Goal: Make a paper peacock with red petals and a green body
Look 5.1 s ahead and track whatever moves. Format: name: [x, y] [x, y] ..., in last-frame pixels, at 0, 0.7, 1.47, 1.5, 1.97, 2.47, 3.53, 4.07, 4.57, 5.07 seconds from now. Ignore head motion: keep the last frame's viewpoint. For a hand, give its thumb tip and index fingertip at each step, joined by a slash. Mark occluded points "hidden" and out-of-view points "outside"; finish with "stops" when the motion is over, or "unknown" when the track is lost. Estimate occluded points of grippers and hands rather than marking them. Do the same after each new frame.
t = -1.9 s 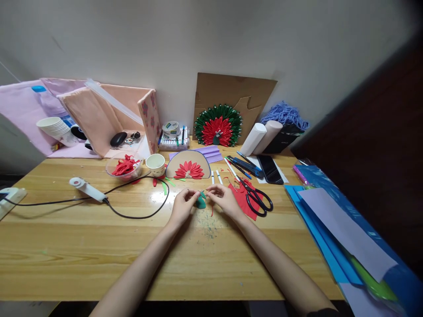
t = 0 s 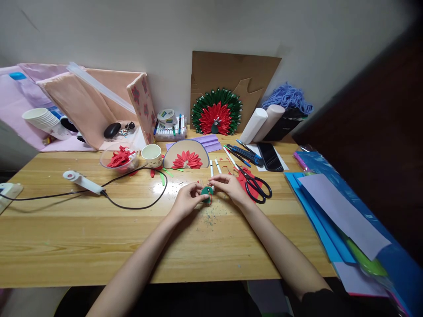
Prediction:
green paper peacock body: [207, 192] [207, 192] [207, 192] [207, 192] [206, 191] [206, 191] [206, 195] [200, 199] stops
tiny thin paper crest strip: [210, 182] [209, 184] [209, 183] [209, 184] [209, 182] [209, 182] hidden [206, 183] [200, 182] [196, 180]
right hand: [210, 183]/[209, 181] [210, 185]/[209, 185] [209, 183]/[209, 184] [209, 183]/[210, 184] [209, 183]/[210, 183] [209, 182]/[210, 183] [217, 173]/[218, 175] [209, 182]/[208, 183] [218, 161]/[217, 160] [219, 167]/[219, 169]

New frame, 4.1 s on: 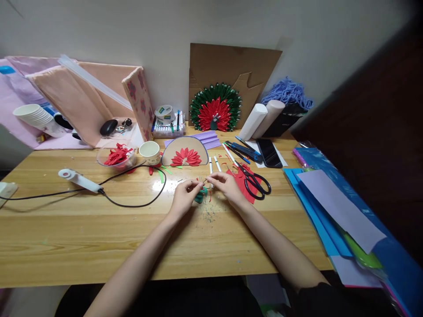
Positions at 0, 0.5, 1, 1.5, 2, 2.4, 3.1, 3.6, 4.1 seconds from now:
white marker with green tip: [218, 166] hidden hidden hidden [204, 195] [213, 207] [214, 201] [211, 205] [209, 205]
tiny thin paper crest strip: [205, 180] [199, 179] [195, 177] [195, 177] [197, 182] stops
left hand: [204, 184]/[204, 187] [200, 182]/[199, 186] [195, 179]/[196, 183] [192, 180]/[193, 184] [197, 184]/[195, 188] [196, 185]/[194, 189] [200, 185]/[197, 189] [197, 184]/[195, 188] [196, 184]/[195, 188]
right hand: [208, 179]/[207, 180] [217, 157]/[216, 156] [218, 163]/[218, 166] [227, 167]/[232, 160] [210, 206]/[210, 187] [207, 194]/[209, 187] [205, 193]/[206, 189] [205, 195]/[202, 190] [205, 195]/[201, 190]

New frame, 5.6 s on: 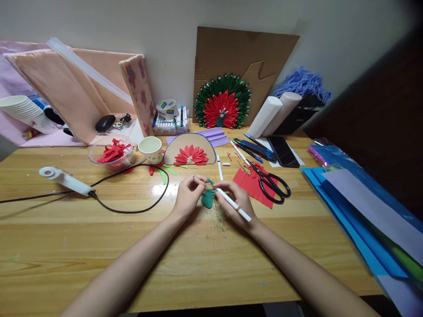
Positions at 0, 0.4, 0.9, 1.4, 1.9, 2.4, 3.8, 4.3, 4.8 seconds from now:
green paper peacock body: [208, 199] [208, 199] [208, 199] [208, 199] [208, 199] [208, 199] [210, 196] [216, 197] [216, 197]
white marker with green tip: [233, 204] [233, 205] [234, 204] [233, 206] [238, 193] [237, 193] [244, 187] [248, 190] [245, 191]
tiny thin paper crest strip: [209, 181] [209, 183] [209, 182] [209, 183] [216, 185] [217, 188] [226, 186] [228, 189] [227, 189]
left hand: [205, 184]/[203, 189] [205, 185]/[203, 189] [205, 184]/[203, 189] [207, 185]/[204, 189] [213, 189]/[210, 193] [218, 190]/[215, 188] [213, 200]/[210, 193] [219, 204]/[219, 191] [219, 203]/[219, 190]
right hand: [216, 195]/[214, 188] [216, 194]/[214, 188] [217, 193]/[215, 187] [216, 197]/[212, 190] [221, 188]/[221, 184] [218, 191]/[224, 186] [235, 186]/[232, 185] [239, 191]/[234, 189] [235, 192]/[232, 190]

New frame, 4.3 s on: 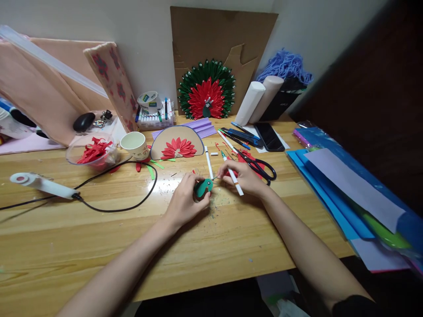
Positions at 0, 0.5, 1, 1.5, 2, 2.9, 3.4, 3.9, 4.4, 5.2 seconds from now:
green paper peacock body: [204, 188] [203, 187] [204, 188] [203, 188] [189, 177] outside outside outside stops
white marker with green tip: [233, 177] [231, 179] [231, 178] [232, 174] [235, 169] [217, 174] stops
white hot glue gun: [44, 186] [44, 186] [44, 186] [44, 186] [44, 186] [23, 201] [17, 211] [18, 236] [9, 239] outside
left hand: [207, 194]/[206, 182] [207, 193]/[206, 181] [207, 193]/[207, 182] [207, 193]/[205, 182] [186, 171]/[195, 173] outside/[20, 241] [5, 249]/[25, 244] [18, 244]/[31, 239] stops
right hand: [226, 179]/[221, 177] [222, 180]/[219, 179] [220, 180]/[219, 177] [221, 176]/[221, 174] [230, 167]/[225, 168] [40, 208]/[52, 195] [35, 221]/[52, 213] [49, 235]/[71, 234] stops

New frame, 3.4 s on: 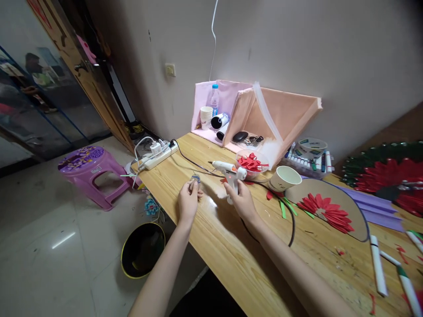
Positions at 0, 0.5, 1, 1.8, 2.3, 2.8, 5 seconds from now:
green paper peacock body: [195, 182] [198, 183] [199, 183] [199, 184] [199, 183] [199, 183] [303, 207]
white hot glue gun: [229, 173] [229, 189] [229, 188] [228, 189] [229, 190] [229, 190] [212, 162]
left hand: [197, 182]/[198, 185] [200, 184]/[201, 185] [201, 185]/[202, 186] [201, 184]/[202, 185] [201, 184]/[202, 185] [201, 185]/[202, 186] [308, 211]/[306, 209]
right hand: [224, 182]/[222, 181] [224, 195]/[224, 202] [224, 196]/[225, 204] [224, 196]/[223, 202] [224, 197]/[223, 204] [224, 197]/[225, 205] [293, 237]/[284, 227]

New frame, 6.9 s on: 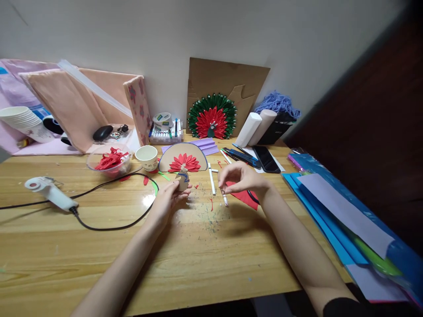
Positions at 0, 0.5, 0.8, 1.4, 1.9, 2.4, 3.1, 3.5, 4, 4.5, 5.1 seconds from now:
green paper peacock body: [182, 181] [187, 184] [190, 187] [191, 194] [194, 196] [194, 196] [182, 190] [185, 190] [190, 188] [197, 193] [198, 193]
tiny thin paper crest strip: [220, 191] [210, 184] [210, 180] [203, 188] [202, 191] [202, 191] [186, 175] [187, 175] [192, 175] [201, 180] [202, 181]
left hand: [180, 181]/[187, 182] [185, 183]/[192, 185] [189, 184]/[194, 191] [190, 191]/[182, 206] [192, 192]/[185, 208] [193, 192]/[184, 208] [184, 189]/[181, 204] [181, 185]/[190, 203] [195, 190]/[193, 196] [201, 196]/[197, 204] [200, 197]/[197, 204]
right hand: [225, 194]/[220, 187] [213, 182]/[208, 179] [215, 178]/[210, 176] [208, 189]/[205, 189] [207, 191]/[205, 192] [206, 195]/[205, 193] [188, 194]/[189, 191] [188, 189]/[194, 191] [195, 184]/[198, 188] [201, 177]/[202, 180] [201, 178]/[204, 181]

